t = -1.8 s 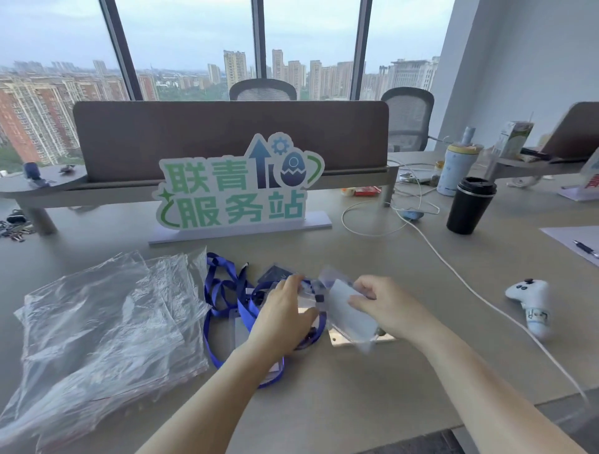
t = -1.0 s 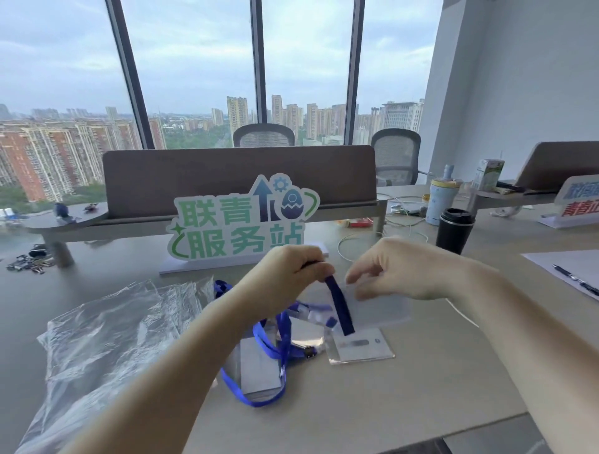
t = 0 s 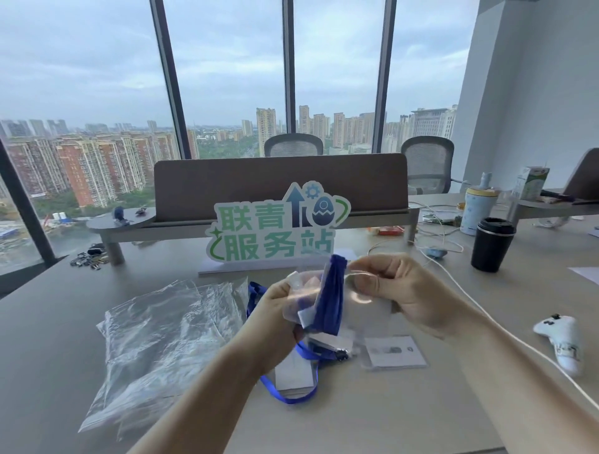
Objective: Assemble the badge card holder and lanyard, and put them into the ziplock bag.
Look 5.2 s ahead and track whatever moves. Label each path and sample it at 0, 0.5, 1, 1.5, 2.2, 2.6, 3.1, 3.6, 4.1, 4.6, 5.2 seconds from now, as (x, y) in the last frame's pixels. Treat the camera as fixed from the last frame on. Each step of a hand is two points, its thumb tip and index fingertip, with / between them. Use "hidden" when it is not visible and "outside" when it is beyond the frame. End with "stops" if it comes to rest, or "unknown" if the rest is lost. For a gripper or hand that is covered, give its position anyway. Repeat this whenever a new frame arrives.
clear badge holder with blue lanyard: (342, 300) (327, 297) (306, 338) (284, 368) (262, 358) (255, 348) (242, 329) (221, 410) (255, 392) (218, 408) (135, 398)
clear ziplock bag: (164, 346) (164, 346) (164, 346) (187, 338) (211, 341) (214, 342) (249, 277) (253, 323) (277, 321) (252, 325) (160, 327)
left hand: (327, 294)/(341, 289) (296, 297)/(302, 307) (206, 378)/(202, 354) (211, 352)/(208, 370) (244, 348)/(245, 358) (234, 376)/(251, 352) (178, 233)/(180, 227) (234, 236)/(229, 234) (248, 231)/(243, 238) (212, 223)/(212, 231) (90, 223)/(87, 227)
right hand: (350, 280)/(338, 280) (327, 277)/(321, 276) (298, 319)/(295, 324) (275, 340)/(274, 347) (283, 348)/(273, 358) (298, 342)/(292, 336) (301, 196)/(297, 196) (238, 232)/(241, 216) (246, 227)/(252, 233) (269, 228)/(276, 241) (226, 249)/(274, 266)

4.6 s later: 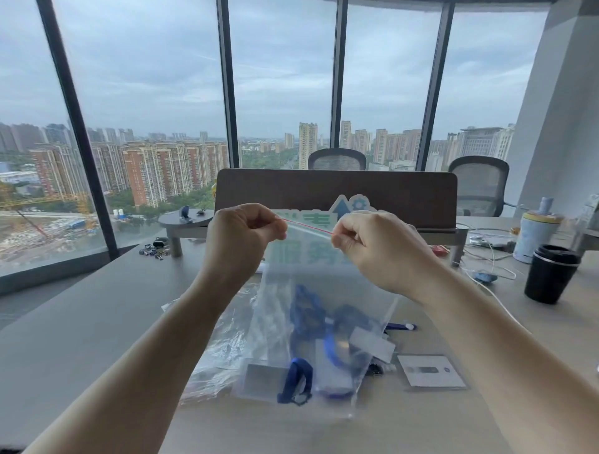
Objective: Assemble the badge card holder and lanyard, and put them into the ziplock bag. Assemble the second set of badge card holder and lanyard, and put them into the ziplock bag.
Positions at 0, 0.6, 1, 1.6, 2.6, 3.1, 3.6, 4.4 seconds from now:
clear badge holder with blue lanyard: (278, 382) (223, 359) (180, 404) (107, 304) (132, 318) stops
clear badge holder with blue lanyard: (373, 344) (373, 344) (373, 344) (373, 344) (368, 341) (377, 318) (422, 249) (407, 278)
clear ziplock bag: (314, 314) (243, 302) (171, 328) (65, 291) (162, 335) stops
left hand: (284, 224)/(285, 230) (193, 215)/(193, 218) (118, 238)/(113, 241) (3, 291)/(7, 284) (345, 340)/(342, 323) (331, 324)/(332, 293) (373, 267)/(389, 270) (380, 248)/(381, 263)
right hand: (333, 231)/(337, 243) (302, 244)/(338, 263) (230, 232)/(255, 245) (122, 281)/(128, 284) (371, 345)/(388, 328) (388, 308)/(390, 314) (436, 243)/(435, 247) (420, 262)/(411, 261)

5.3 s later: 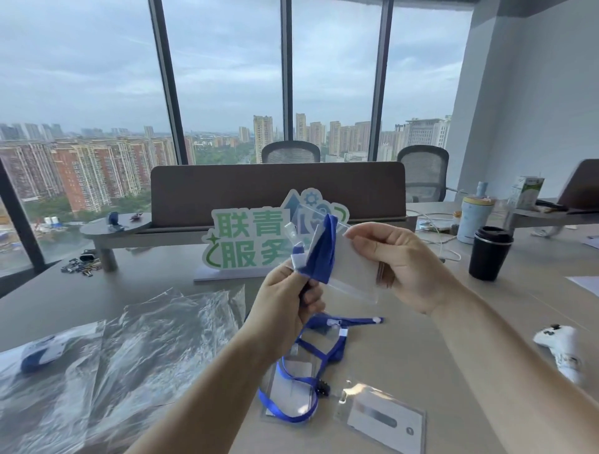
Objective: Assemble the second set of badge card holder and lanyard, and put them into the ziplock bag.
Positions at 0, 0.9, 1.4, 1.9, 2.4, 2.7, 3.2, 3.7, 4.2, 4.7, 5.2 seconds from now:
clear badge holder with blue lanyard: (339, 259) (296, 327) (272, 344) (276, 395) (264, 360) (264, 353) (256, 323) (291, 403) (246, 409) (251, 408) (207, 400)
clear ziplock bag: (164, 356) (164, 356) (176, 351) (212, 349) (240, 358) (256, 353) (258, 286) (295, 324) (283, 329) (283, 324) (230, 313)
left hand: (312, 274)/(317, 280) (222, 353)/(223, 351) (173, 386)/(172, 392) (241, 343)/(236, 362) (233, 370)/(247, 359) (247, 382)/(259, 363) (185, 258)/(187, 254) (223, 238)/(225, 245) (255, 236)/(251, 244) (241, 233)/(240, 241) (150, 214)/(149, 224)
right hand: (352, 244)/(344, 243) (285, 310)/(293, 318) (267, 320)/(266, 325) (269, 366)/(273, 378) (292, 363)/(282, 369) (299, 345)/(306, 335) (311, 227)/(302, 220) (333, 195)/(331, 191) (251, 240)/(254, 235) (250, 235)/(256, 248) (277, 244)/(287, 259)

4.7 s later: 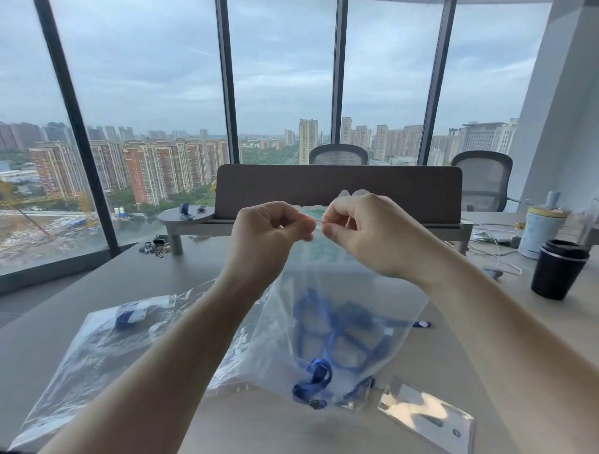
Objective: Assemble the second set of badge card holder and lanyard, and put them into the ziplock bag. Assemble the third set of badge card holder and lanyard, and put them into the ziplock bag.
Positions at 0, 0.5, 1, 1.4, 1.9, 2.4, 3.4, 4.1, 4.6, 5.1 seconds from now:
clear badge holder with blue lanyard: (304, 382) (265, 369) (261, 374) (258, 394) (142, 280) (140, 319) stops
badge holder with grey-striped card and blue lanyard: (429, 417) (429, 417) (429, 417) (429, 417) (429, 417) (429, 417) (465, 394) (509, 292) (493, 276) (493, 338)
clear ziplock bag: (332, 314) (284, 299) (274, 301) (239, 319) (116, 272) (138, 354) stops
left hand: (313, 221)/(312, 228) (241, 201)/(241, 208) (205, 206)/(204, 217) (152, 231)/(150, 243) (27, 259)/(34, 260) (160, 359)/(159, 373) (390, 372)/(395, 368) (446, 315)/(438, 327) (426, 315)/(437, 333) (405, 291)/(405, 312)
right hand: (321, 223)/(325, 235) (344, 233)/(352, 247) (337, 233)/(370, 250) (261, 200)/(275, 217) (153, 256)/(159, 263) (267, 344)/(269, 355) (446, 386)/(447, 379) (476, 281)/(462, 268) (472, 260)/(465, 249) (442, 316)/(430, 308)

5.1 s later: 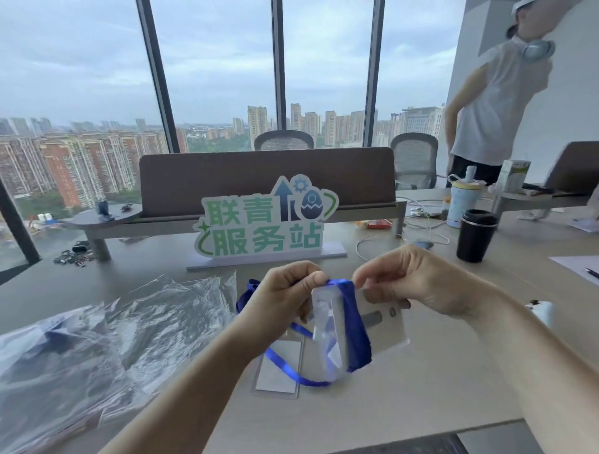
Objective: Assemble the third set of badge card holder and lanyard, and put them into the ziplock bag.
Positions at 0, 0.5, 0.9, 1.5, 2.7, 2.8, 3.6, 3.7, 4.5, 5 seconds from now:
badge holder with grey-striped card and blue lanyard: (360, 323) (317, 268) (278, 312) (278, 312) (255, 343) (250, 346) (233, 316) (221, 320) (240, 373) (223, 385)
clear ziplock bag: (168, 328) (168, 328) (168, 328) (175, 327) (219, 324) (224, 326) (235, 282) (232, 273) (269, 304) (253, 308)
left hand: (327, 274)/(327, 296) (291, 280)/(303, 284) (246, 315)/(251, 314) (178, 351)/(181, 359) (219, 346)/(237, 330) (217, 348)/(236, 332) (151, 257)/(159, 250) (150, 232)/(152, 218) (206, 224)/(206, 229) (184, 221)/(181, 228)
right hand: (358, 296)/(349, 289) (329, 251)/(328, 243) (273, 290)/(272, 299) (272, 289)/(269, 291) (269, 333)/(254, 335) (286, 332)/(273, 336) (276, 223)/(274, 220) (281, 201)/(278, 198) (216, 221)/(220, 227) (207, 219)/(212, 232)

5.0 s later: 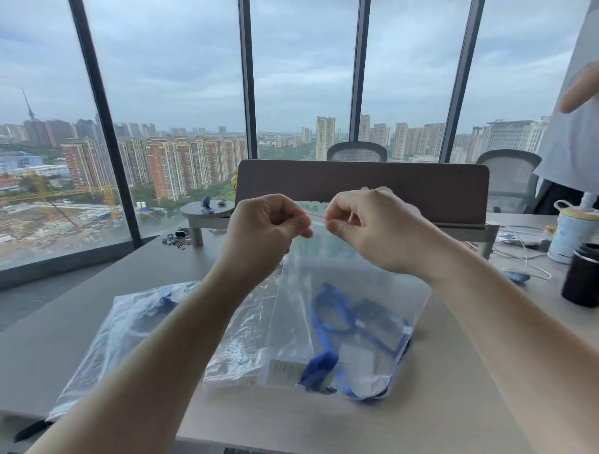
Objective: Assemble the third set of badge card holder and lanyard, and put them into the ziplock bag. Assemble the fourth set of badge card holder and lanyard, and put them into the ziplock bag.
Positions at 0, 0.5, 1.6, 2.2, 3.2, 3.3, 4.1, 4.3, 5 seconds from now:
badge holder with grey-striped card and blue lanyard: (309, 374) (247, 358) (170, 270) (168, 299) stops
badge holder with dark card and blue lanyard: (376, 318) (376, 318) (376, 318) (376, 318) (384, 305) (389, 287) (409, 278) (396, 229) (402, 263)
clear ziplock bag: (337, 309) (277, 289) (173, 234) (154, 336) stops
left hand: (306, 220)/(307, 226) (216, 198)/(219, 205) (77, 200)/(75, 199) (203, 340)/(207, 342) (391, 332)/(386, 342) (404, 323)/(395, 321) (376, 230)/(381, 246) (377, 267)/(383, 284) (370, 252)/(383, 261)
right hand: (326, 221)/(330, 233) (342, 223)/(349, 236) (198, 194)/(198, 203) (312, 311)/(309, 316) (403, 307)/(401, 298) (410, 288)/(410, 284) (433, 252)/(415, 252) (426, 227)/(416, 222) (421, 252)/(407, 248)

